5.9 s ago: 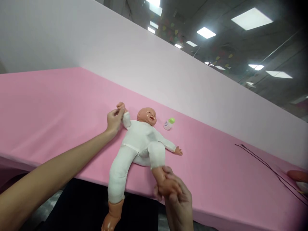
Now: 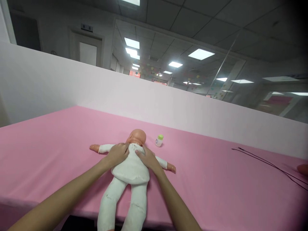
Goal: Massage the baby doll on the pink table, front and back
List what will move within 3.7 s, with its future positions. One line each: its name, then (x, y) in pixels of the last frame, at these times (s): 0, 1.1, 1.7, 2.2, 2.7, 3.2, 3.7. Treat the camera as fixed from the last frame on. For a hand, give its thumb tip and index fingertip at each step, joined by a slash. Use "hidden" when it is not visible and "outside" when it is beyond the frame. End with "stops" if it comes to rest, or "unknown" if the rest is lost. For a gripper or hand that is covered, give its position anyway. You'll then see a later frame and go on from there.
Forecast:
right hand: (137, 150)/(138, 147) (137, 156)/(134, 155) (135, 172)/(132, 171) (137, 175)/(134, 171) (146, 157)/(145, 156) (138, 155)/(136, 154) (137, 165)/(134, 164)

